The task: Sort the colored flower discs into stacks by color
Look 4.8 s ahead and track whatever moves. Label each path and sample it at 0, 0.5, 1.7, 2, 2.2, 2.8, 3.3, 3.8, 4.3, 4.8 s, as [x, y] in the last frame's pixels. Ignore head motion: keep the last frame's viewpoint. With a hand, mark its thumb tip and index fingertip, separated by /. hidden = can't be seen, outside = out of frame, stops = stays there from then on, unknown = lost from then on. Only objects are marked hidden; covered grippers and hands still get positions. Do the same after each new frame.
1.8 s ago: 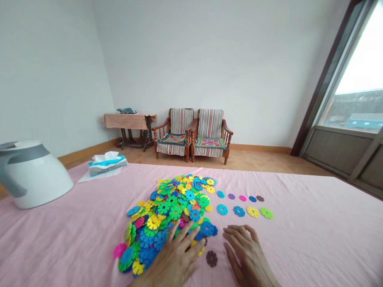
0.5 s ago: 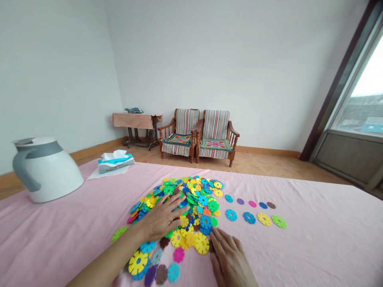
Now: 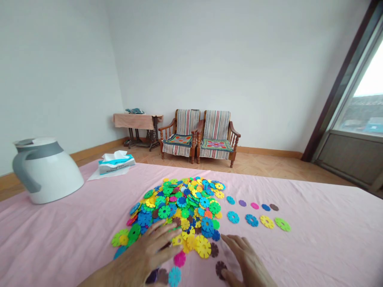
pile of colored flower discs: [174, 215] [179, 210] [171, 208] [168, 210] [169, 211] [165, 211] stops
left hand: outside/[184, 246] [164, 241]/[178, 226] [179, 242]/[188, 225] [198, 270]/[196, 257] [200, 260]/[200, 262] [196, 246]/[198, 248] [198, 246]/[204, 241] [197, 247]/[204, 240] [198, 257]/[209, 251] [197, 254]/[206, 248]
right hand: [230, 268]/[219, 238] [215, 255]/[200, 236] [197, 230]/[191, 209] [213, 209]/[209, 198] [218, 194]/[219, 186] [204, 184]/[208, 182] [192, 195]/[196, 187] [203, 207]/[208, 196] [186, 209]/[188, 196] [204, 191]/[204, 187]

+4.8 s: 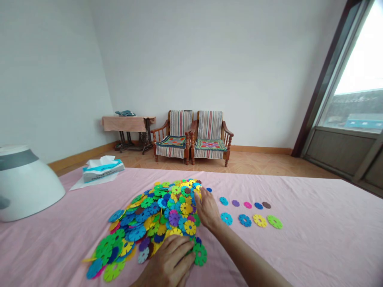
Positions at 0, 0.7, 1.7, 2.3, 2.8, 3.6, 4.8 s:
dark blue flower disc: hidden hidden [198, 211] [198, 211] [198, 211] [198, 212] [246, 208]
left hand: [188, 265]/[198, 257] [187, 264]/[198, 258] [208, 275]/[210, 264] [206, 273]/[209, 266] [203, 270]/[209, 264] [204, 271]/[209, 263] [201, 269]/[210, 263]
right hand: [195, 194]/[196, 190] [188, 200]/[189, 193] [229, 205]/[221, 201] [226, 204]/[221, 202] [221, 202]/[216, 196] [200, 218]/[197, 209] [246, 204]/[250, 211]

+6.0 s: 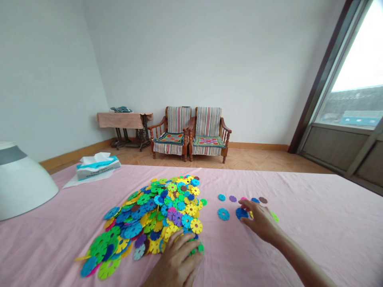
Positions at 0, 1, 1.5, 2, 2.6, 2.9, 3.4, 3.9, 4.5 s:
light blue flower disc: [187, 221] [187, 221] [186, 220] [218, 199] [224, 213] stops
left hand: [192, 266]/[206, 259] [177, 243]/[187, 240] [172, 233]/[176, 221] [173, 233]/[177, 222] [172, 233]/[179, 225] [173, 234]/[179, 226] [172, 233]/[178, 225] [166, 230]/[171, 221] [168, 230]/[172, 221]
right hand: [245, 218]/[239, 204] [213, 223]/[209, 220] [187, 227]/[186, 224] [222, 198]/[221, 199] [232, 206]/[231, 211] [227, 212]/[223, 204] [228, 219]/[220, 203] [212, 228]/[206, 220] [203, 234]/[201, 226]

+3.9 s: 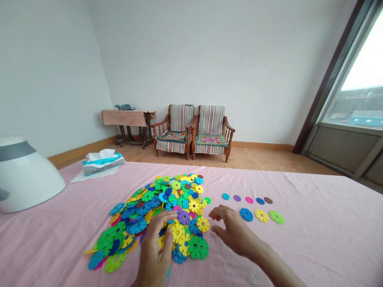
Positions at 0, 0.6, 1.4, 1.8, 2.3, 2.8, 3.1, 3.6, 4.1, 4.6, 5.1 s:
yellow flower disc: [203, 224] [205, 225] [265, 205] [262, 213] stops
green flower disc: [196, 246] [196, 246] [196, 246] [196, 246] [196, 246] [196, 246] [196, 248] [201, 239] [211, 213] stops
left hand: [171, 227]/[176, 218] [173, 227]/[177, 218] [174, 228]/[178, 219] [173, 228]/[179, 220] [173, 228]/[178, 221] [175, 228]/[179, 222] [175, 229]/[180, 222] [176, 230]/[183, 230] [179, 232]/[186, 234] [179, 233]/[186, 235] [190, 250]/[200, 233]
right hand: [216, 226]/[210, 218] [207, 232]/[205, 224] [262, 208]/[264, 204] [262, 215]/[263, 210] [262, 216]/[261, 212] [219, 239]/[212, 226] [198, 269]/[193, 243] [206, 250]/[202, 235] [214, 217]/[212, 209] [214, 220]/[212, 211] [204, 265]/[201, 245]

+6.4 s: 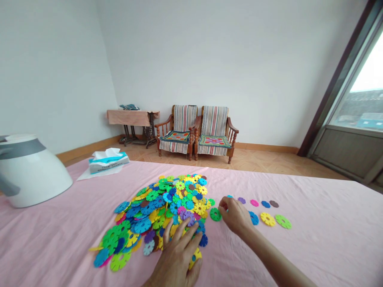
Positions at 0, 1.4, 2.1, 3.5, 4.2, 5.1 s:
small green flower disc: [212, 202] hidden [216, 186] [218, 197] stops
yellow flower disc: [194, 257] [194, 257] [194, 257] [194, 257] [194, 257] [229, 247]
left hand: [195, 257]/[206, 234] [195, 259]/[205, 241] [194, 260]/[205, 243] [181, 234]/[192, 222] [181, 231]/[189, 226] [184, 232]/[191, 229]
right hand: [224, 208]/[221, 211] [207, 202]/[206, 197] [218, 188]/[216, 188] [215, 208]/[212, 211] [195, 276]/[195, 256] [232, 242]/[227, 243]

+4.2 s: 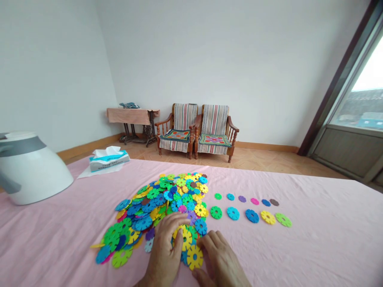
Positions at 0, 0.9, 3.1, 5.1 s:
yellow flower disc: [194, 257] [227, 245] [268, 252] [267, 214]
right hand: [196, 273]/[196, 253] [233, 239]/[228, 241] [277, 266]/[266, 249] [271, 213]/[266, 208]

